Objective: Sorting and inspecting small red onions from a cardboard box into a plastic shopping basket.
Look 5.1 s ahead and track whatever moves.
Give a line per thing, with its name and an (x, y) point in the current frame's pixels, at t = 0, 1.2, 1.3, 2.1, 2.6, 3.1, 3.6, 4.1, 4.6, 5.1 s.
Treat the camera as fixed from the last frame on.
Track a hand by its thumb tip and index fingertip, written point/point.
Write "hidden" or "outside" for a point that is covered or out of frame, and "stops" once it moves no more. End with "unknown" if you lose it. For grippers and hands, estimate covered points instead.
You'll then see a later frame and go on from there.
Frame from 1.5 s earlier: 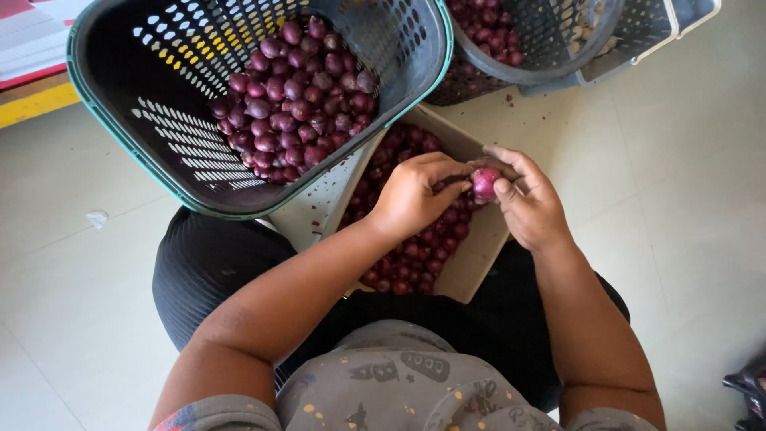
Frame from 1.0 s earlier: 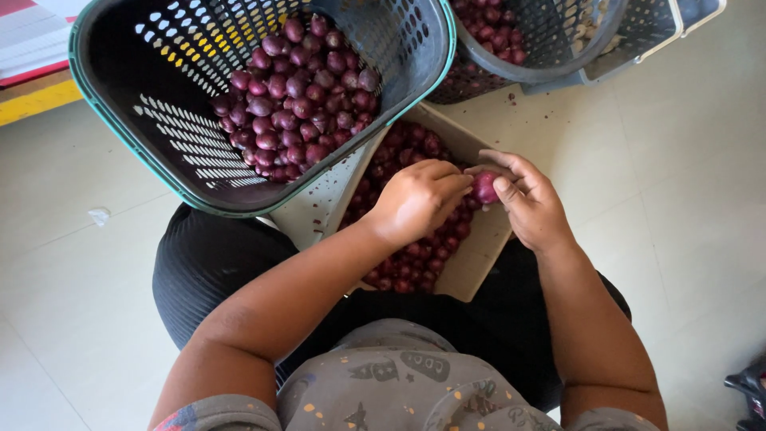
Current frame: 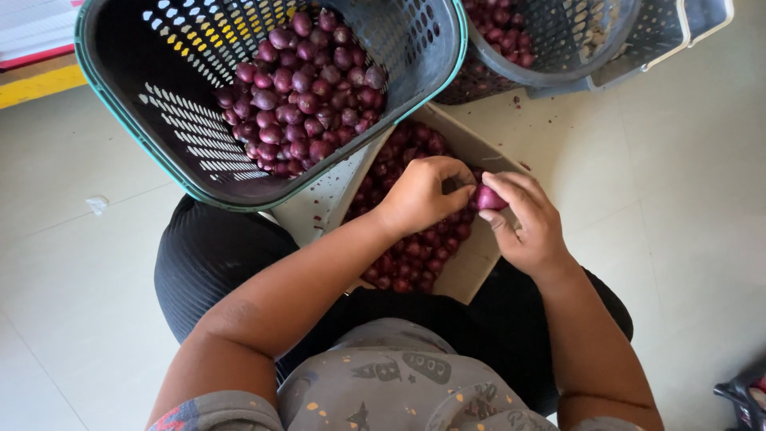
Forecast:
small red onion: (490, 196) (497, 188) (498, 190) (488, 192) (496, 189) (486, 192) (498, 180) (497, 179) (487, 182) (442, 154)
left hand: (471, 193)/(470, 183) (477, 190)/(477, 176) (476, 190)/(476, 176) (456, 176)/(450, 168) (476, 191)/(476, 174) (469, 187)/(466, 177) (469, 193)/(465, 180) (474, 187)/(469, 175) (465, 178)/(458, 173) (464, 169)/(458, 143)
right hand: (478, 211)/(486, 174) (487, 204)/(499, 167) (486, 205)/(500, 165) (478, 206)/(492, 167) (484, 203)/(498, 164) (481, 205)/(486, 175) (490, 200)/(508, 156) (485, 197)/(502, 158) (476, 193)/(489, 171) (485, 174)/(493, 141)

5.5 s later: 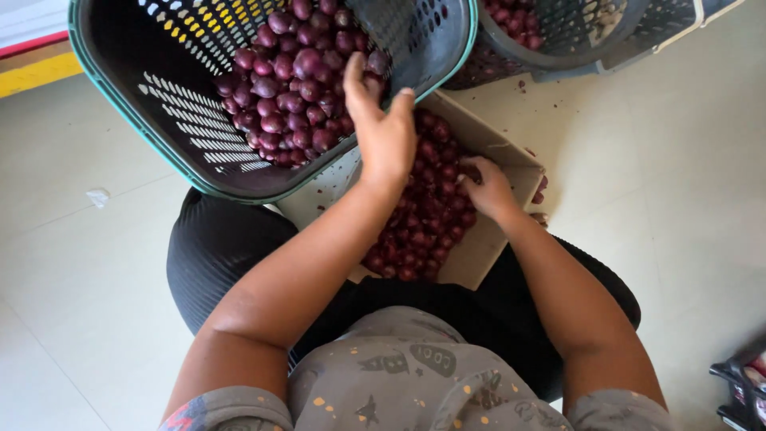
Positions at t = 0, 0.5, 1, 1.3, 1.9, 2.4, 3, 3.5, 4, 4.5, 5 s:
left hand: (404, 92)/(352, 55) (434, 103)/(428, 83) (441, 108)/(447, 102) (445, 109)/(451, 104) (444, 113)/(450, 107) (454, 112)/(459, 108) (461, 119)/(464, 117) stops
right hand: (459, 176)/(464, 159) (420, 159)/(436, 142) (419, 170)/(437, 155) (423, 168)/(439, 154) (438, 171)/(443, 168) (426, 181)/(451, 159) (430, 173)/(437, 148) (421, 169)/(424, 159) (419, 163)/(422, 153) (415, 148)/(408, 138) (423, 158)/(421, 147)

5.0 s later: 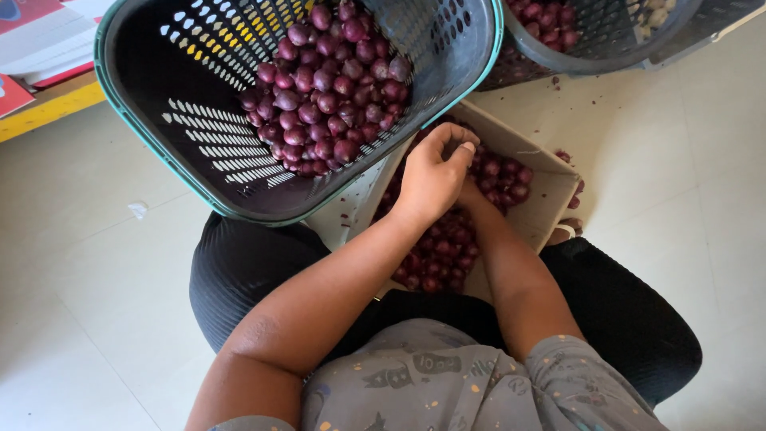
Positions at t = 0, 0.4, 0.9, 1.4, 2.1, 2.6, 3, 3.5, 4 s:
small red onion: hidden hidden hidden (477, 191) (341, 110) hidden hidden hidden hidden
small red onion: hidden hidden hidden hidden (519, 233) (464, 222) (476, 211) (487, 216) (490, 224)
small red onion: hidden hidden hidden (506, 199) (546, 221) (508, 206) (517, 209) (519, 199) hidden
small dark red onion: hidden hidden hidden hidden (528, 200) (505, 232) (519, 228) (511, 232) (518, 237)
left hand: (470, 145)/(473, 142) (471, 143)/(473, 141) (468, 148)/(471, 143) (479, 190)/(472, 167) (375, 112)/(343, 80) (483, 226)/(477, 206) (481, 226)/(483, 180) (470, 199)/(471, 198) (462, 190)/(457, 188)
right hand: (435, 172)/(433, 160) (436, 184)/(441, 165) (438, 206)/(446, 174) (477, 217)/(488, 183) (562, 215)/(539, 197) (510, 220)/(512, 196) (486, 222)/(494, 194) (474, 234)/(491, 199) (476, 238)/(486, 204)

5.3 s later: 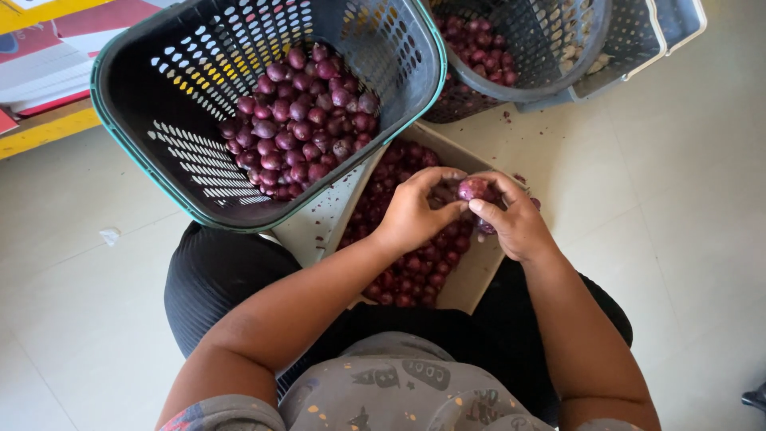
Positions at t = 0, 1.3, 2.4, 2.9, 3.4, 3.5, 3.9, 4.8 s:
small red onion: (442, 195) (308, 98) hidden hidden hidden hidden hidden hidden
small red onion: (474, 189) (478, 187) (472, 194) (442, 202) (448, 189) (448, 188) (460, 191) (458, 200)
small dark red onion: (487, 224) (492, 213) (486, 205) (480, 219) (491, 208) (493, 209) (497, 201) (481, 210)
left hand: (466, 209)/(460, 175) (375, 127)/(350, 123) (449, 178)/(453, 188) (437, 169)/(462, 176) (453, 200)/(458, 175) (459, 201)/(456, 172) (460, 208)/(468, 174) (452, 190)/(461, 183)
right hand: (475, 202)/(471, 183) (495, 187)/(483, 174) (491, 194)/(481, 187) (472, 195)/(467, 193) (462, 206)/(469, 203) (469, 209)/(477, 207) (471, 195)/(478, 189) (448, 218)/(464, 191)

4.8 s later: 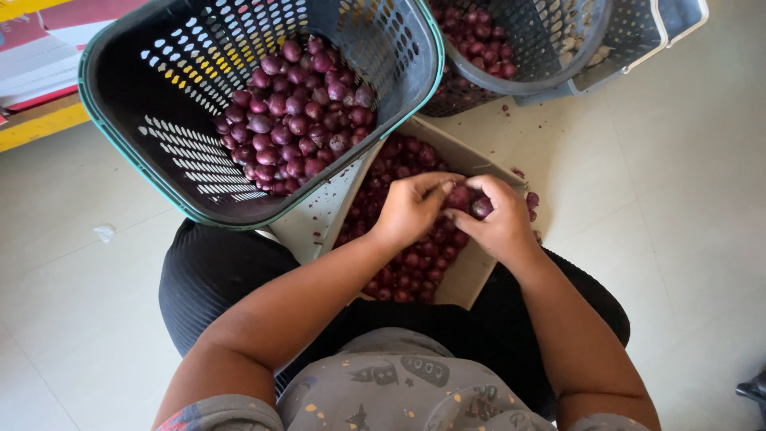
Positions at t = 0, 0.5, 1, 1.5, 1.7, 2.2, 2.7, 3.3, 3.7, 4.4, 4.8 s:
small red onion: (457, 196) (476, 183) (467, 192) (461, 195) (461, 196) (465, 195) (476, 189) (432, 179) (429, 183) (444, 193) (448, 207)
small dark red onion: (481, 207) (498, 199) (491, 204) (485, 209) (483, 209) (493, 205) (487, 213) (475, 195) (481, 213) (501, 199) (478, 211)
left hand: (452, 187)/(460, 179) (446, 188)/(449, 176) (451, 186)/(442, 194) (467, 201)/(442, 192) (461, 201)/(445, 197) (446, 185)/(441, 183) (466, 217)/(458, 164) (446, 188)/(444, 165) (454, 180)/(441, 180) (437, 168)/(454, 188) (440, 172)/(457, 191)
right hand: (447, 214)/(464, 187) (470, 201)/(478, 172) (462, 211)/(472, 178) (465, 216)/(464, 180) (455, 215)/(455, 179) (457, 214)/(465, 180) (497, 179)/(474, 187) (488, 185)/(468, 169) (475, 200)/(477, 195) (474, 191)/(479, 191) (445, 220)/(450, 193)

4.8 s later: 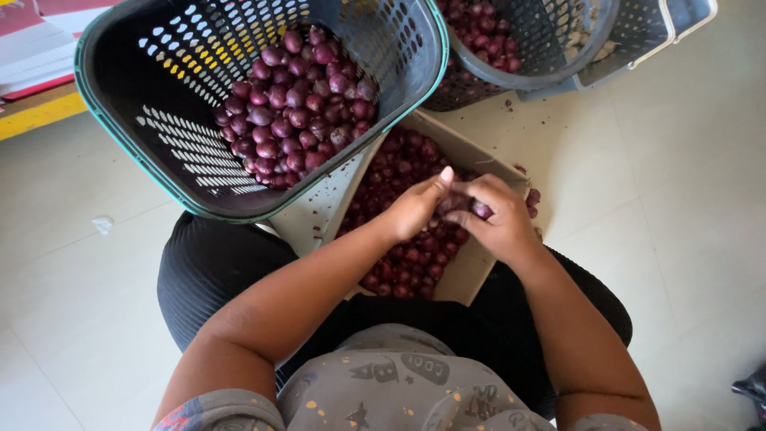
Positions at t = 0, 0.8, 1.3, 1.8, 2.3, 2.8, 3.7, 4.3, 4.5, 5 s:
small dark red onion: (482, 208) (472, 214) (474, 216) (482, 201) (471, 187) (466, 186) hidden hidden hidden hidden
left hand: (444, 168)/(460, 188) (446, 170)/(457, 179) (451, 174)/(453, 192) (453, 181)/(446, 182) (467, 207)/(449, 187) (475, 205)/(456, 178) (402, 107)/(415, 105) (415, 113)/(432, 120) (418, 113)/(436, 121) (421, 113)/(437, 122)
right hand: (448, 217)/(454, 190) (448, 222)/(453, 191) (454, 217)/(460, 203) (462, 202)/(467, 196) (480, 182)/(470, 171) (488, 173)/(475, 175) (467, 194)/(471, 186) (435, 194)/(464, 157) (428, 196)/(460, 163) (435, 191)/(458, 167)

